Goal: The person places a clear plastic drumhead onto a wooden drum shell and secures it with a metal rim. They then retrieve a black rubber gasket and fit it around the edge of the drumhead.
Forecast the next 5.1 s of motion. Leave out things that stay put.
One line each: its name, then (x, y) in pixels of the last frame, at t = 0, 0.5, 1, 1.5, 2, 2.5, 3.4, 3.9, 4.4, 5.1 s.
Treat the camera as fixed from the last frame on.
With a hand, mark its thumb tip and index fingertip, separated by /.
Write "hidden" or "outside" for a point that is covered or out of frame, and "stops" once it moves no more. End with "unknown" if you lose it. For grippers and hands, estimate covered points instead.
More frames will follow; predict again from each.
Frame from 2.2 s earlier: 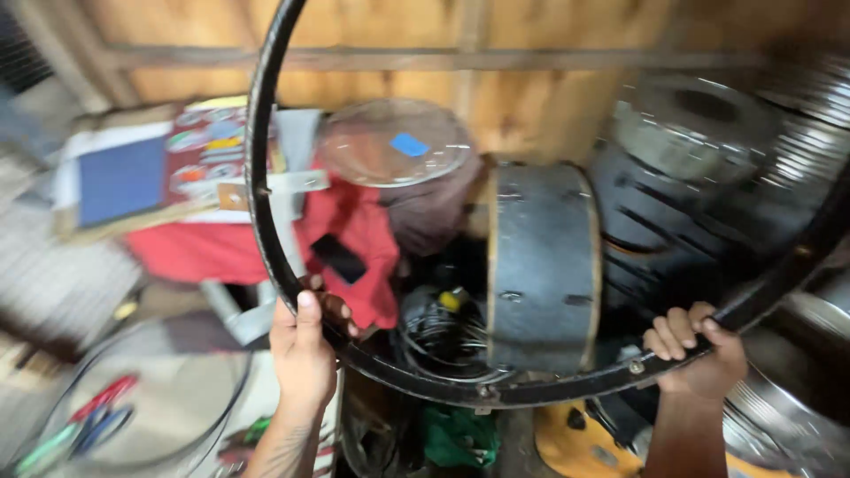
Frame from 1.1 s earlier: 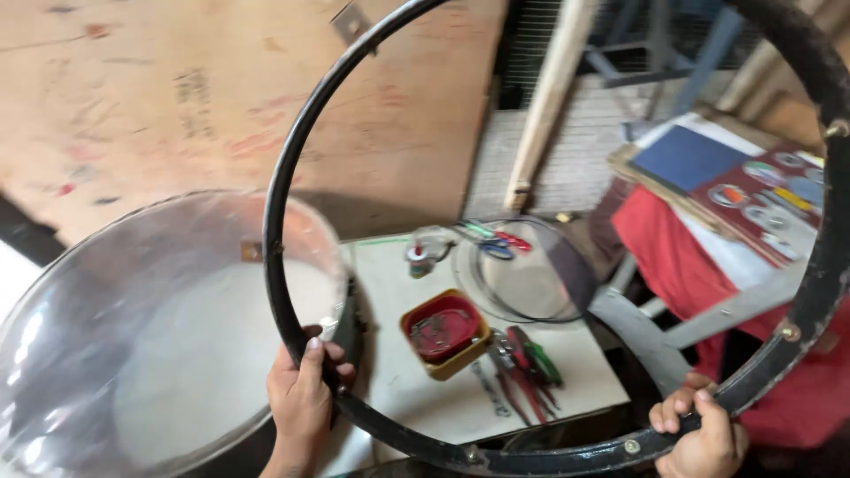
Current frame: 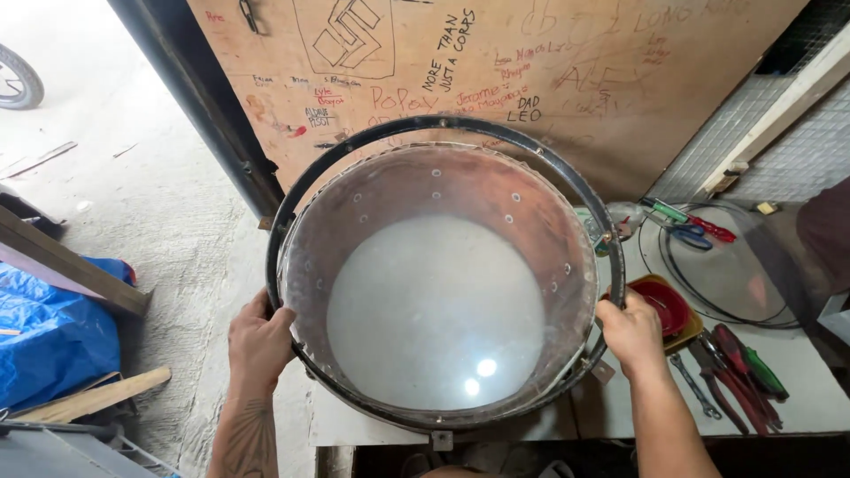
black metal drum rim: (445, 275) (437, 274) (434, 272) (447, 268) (445, 265) (448, 262) (448, 260) (446, 256) (437, 260) (436, 266)
left hand: (295, 313)/(282, 289) (289, 312)/(277, 286) (295, 321)/(282, 294) (289, 324)/(296, 295) (282, 320)/(291, 296) (286, 310)/(282, 286) (280, 312)/(294, 307) (281, 318)/(292, 308) (287, 313)/(276, 301) (287, 245)/(282, 246)
right hand: (601, 304)/(611, 289) (588, 310)/(600, 286) (579, 313)/(598, 285) (595, 315)/(597, 289) (590, 313)/(593, 287) (587, 311)/(596, 283) (600, 302)/(596, 284) (596, 305)/(593, 284) (589, 298)/(601, 280) (580, 205)/(595, 201)

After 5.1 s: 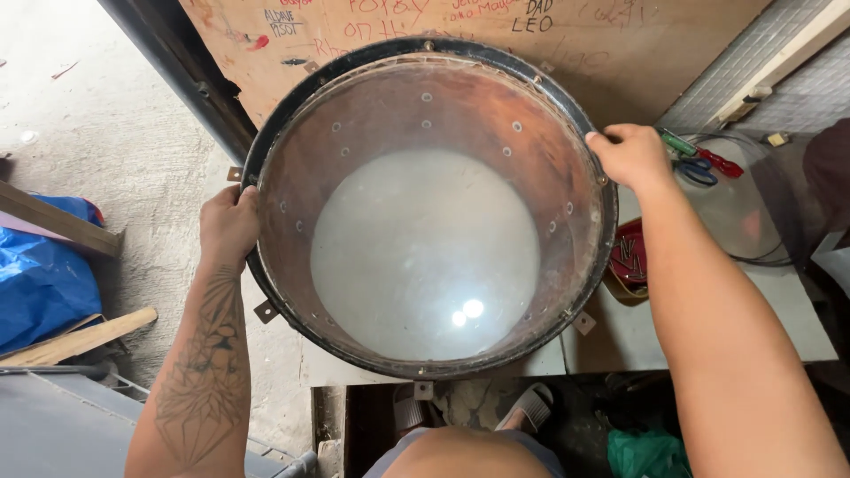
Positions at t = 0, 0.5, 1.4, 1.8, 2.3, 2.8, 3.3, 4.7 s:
black metal drum rim: (429, 208) (433, 206) (438, 209) (438, 210) (433, 209) (433, 209) (445, 206) (447, 205)
left hand: (257, 187)/(253, 188) (255, 190)/(257, 187) (247, 186)/(249, 194) (247, 176)/(246, 198) (252, 180)/(250, 191) (253, 180)/(251, 195) (250, 184)/(244, 187) (250, 211)/(247, 185)
right hand: (591, 137)/(607, 132) (581, 135)/(596, 144) (591, 126)/(593, 128) (592, 125)/(594, 129) (587, 124)/(589, 131) (590, 127)/(593, 136) (591, 123)/(598, 132) (578, 103)/(601, 141)

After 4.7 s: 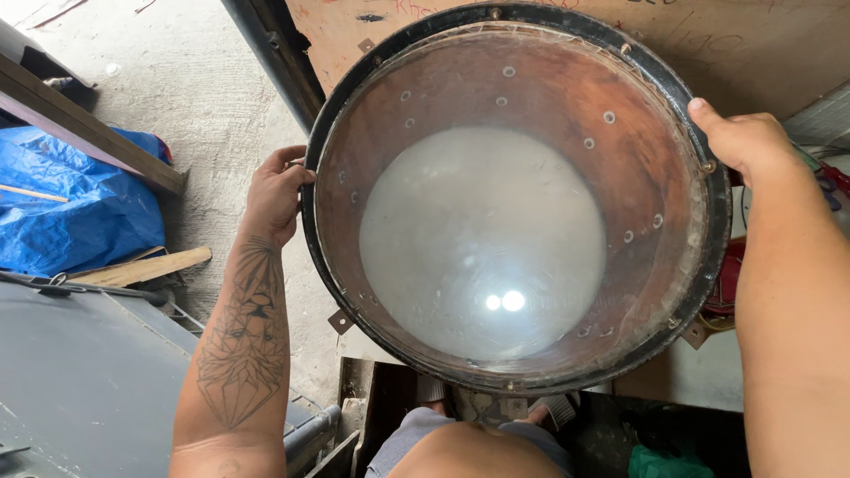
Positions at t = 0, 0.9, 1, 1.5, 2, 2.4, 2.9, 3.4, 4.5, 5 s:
black metal drum rim: (515, 198) (500, 186) (505, 185) (518, 188) (525, 192) (529, 187) (532, 193) (531, 196) (529, 194) (507, 194)
left hand: (309, 178)/(309, 151) (309, 141)/(314, 142) (309, 143)/(315, 144) (310, 151)/(314, 154) (306, 160)/(311, 159) (289, 168)/(297, 170) (309, 218)/(313, 238) (310, 221)/(307, 235) (312, 209)/(314, 211) (296, 192)/(304, 221)
right hand: (693, 97)/(710, 145) (703, 288)/(701, 276) (705, 286)/(706, 275) (715, 273)/(718, 262) (718, 272)/(711, 259) (717, 274)/(702, 248) (718, 272)/(706, 250) (717, 273)/(710, 255) (713, 270)/(707, 254) (758, 201)/(759, 202)

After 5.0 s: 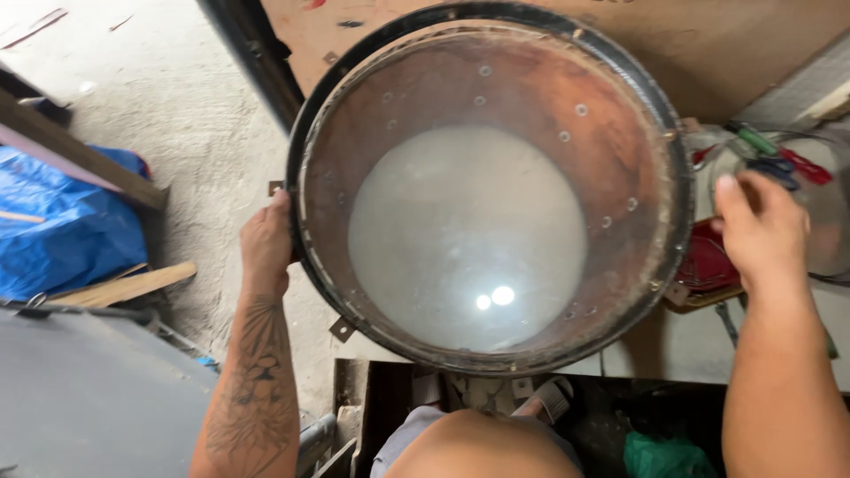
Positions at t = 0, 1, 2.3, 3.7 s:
black metal drum rim: (490, 187) (479, 199) (502, 194) (512, 187)
left hand: (284, 194)/(293, 223) (293, 200)/(296, 230) (299, 199)/(306, 218) (296, 231)/(278, 238)
right hand: (723, 181)/(724, 183) (649, 111)/(664, 102) (652, 84)/(662, 116) (659, 80)/(648, 108)

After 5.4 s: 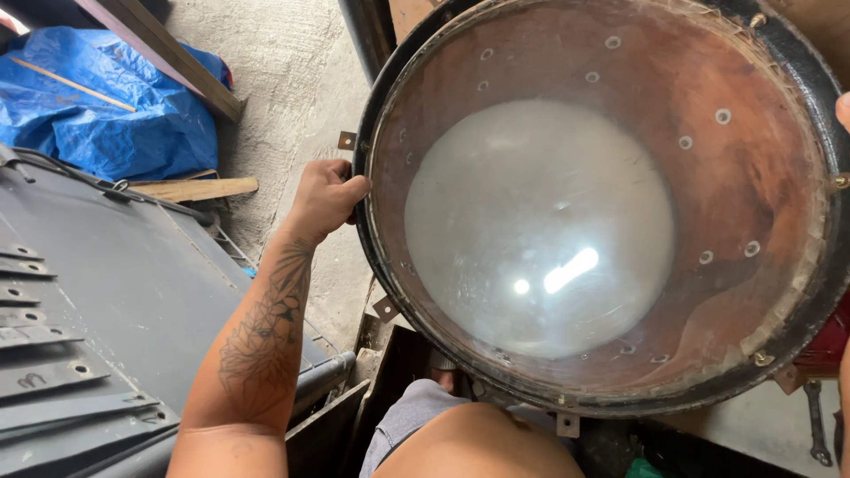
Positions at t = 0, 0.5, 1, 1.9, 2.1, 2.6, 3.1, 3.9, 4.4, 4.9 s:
black metal drum rim: (604, 183) (614, 166) (612, 178) (570, 175) (568, 174) (577, 179) (593, 175) (598, 174) (580, 167) (597, 193)
left hand: (363, 187)/(362, 193) (369, 183)/(369, 190) (370, 211)/(360, 227) (379, 200)/(376, 218) (377, 196)/(374, 217) (372, 198)/(372, 214) (392, 241)/(385, 264) (458, 321)/(441, 341) (401, 307)/(387, 304) (554, 399)/(549, 395)

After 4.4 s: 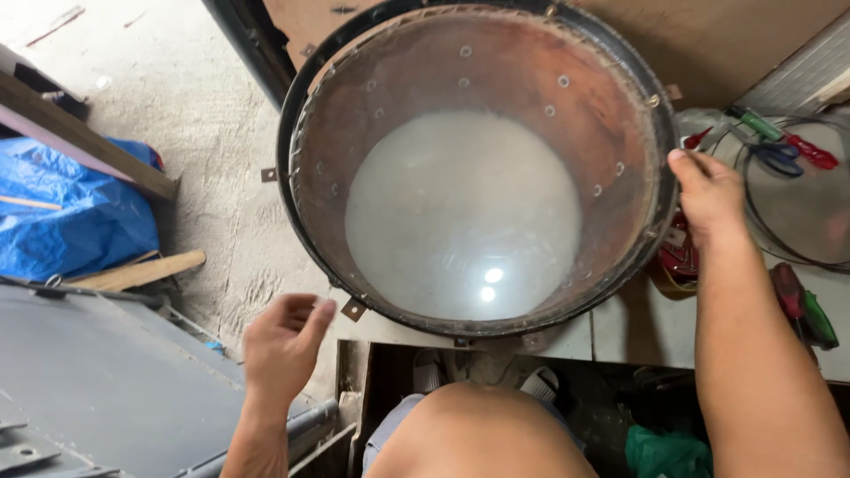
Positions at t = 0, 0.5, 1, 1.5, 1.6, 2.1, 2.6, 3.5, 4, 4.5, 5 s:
black metal drum rim: (478, 162) (481, 171) (555, 77) outside (433, 36) (481, 150) (476, 170) (481, 164) (481, 165) (481, 162) (479, 154)
left hand: (337, 308)/(325, 310) (476, 341)/(474, 342) (370, 315)/(343, 274) (79, 135)/(89, 143) (176, 151)/(180, 159) (291, 204)/(295, 219) (295, 206)/(301, 218) (317, 230)/(312, 207) (304, 243)/(298, 199) (304, 236)/(302, 198) (304, 232)/(303, 190)
right hand: (674, 155)/(673, 153) (674, 155)/(686, 145) outside (797, 128)/(702, 115) (736, 153)/(737, 112) (679, 208)/(701, 163) (659, 208)/(682, 175) (656, 212)/(663, 191) (667, 225)/(674, 192) (670, 221)/(673, 186) (662, 207)/(665, 171)

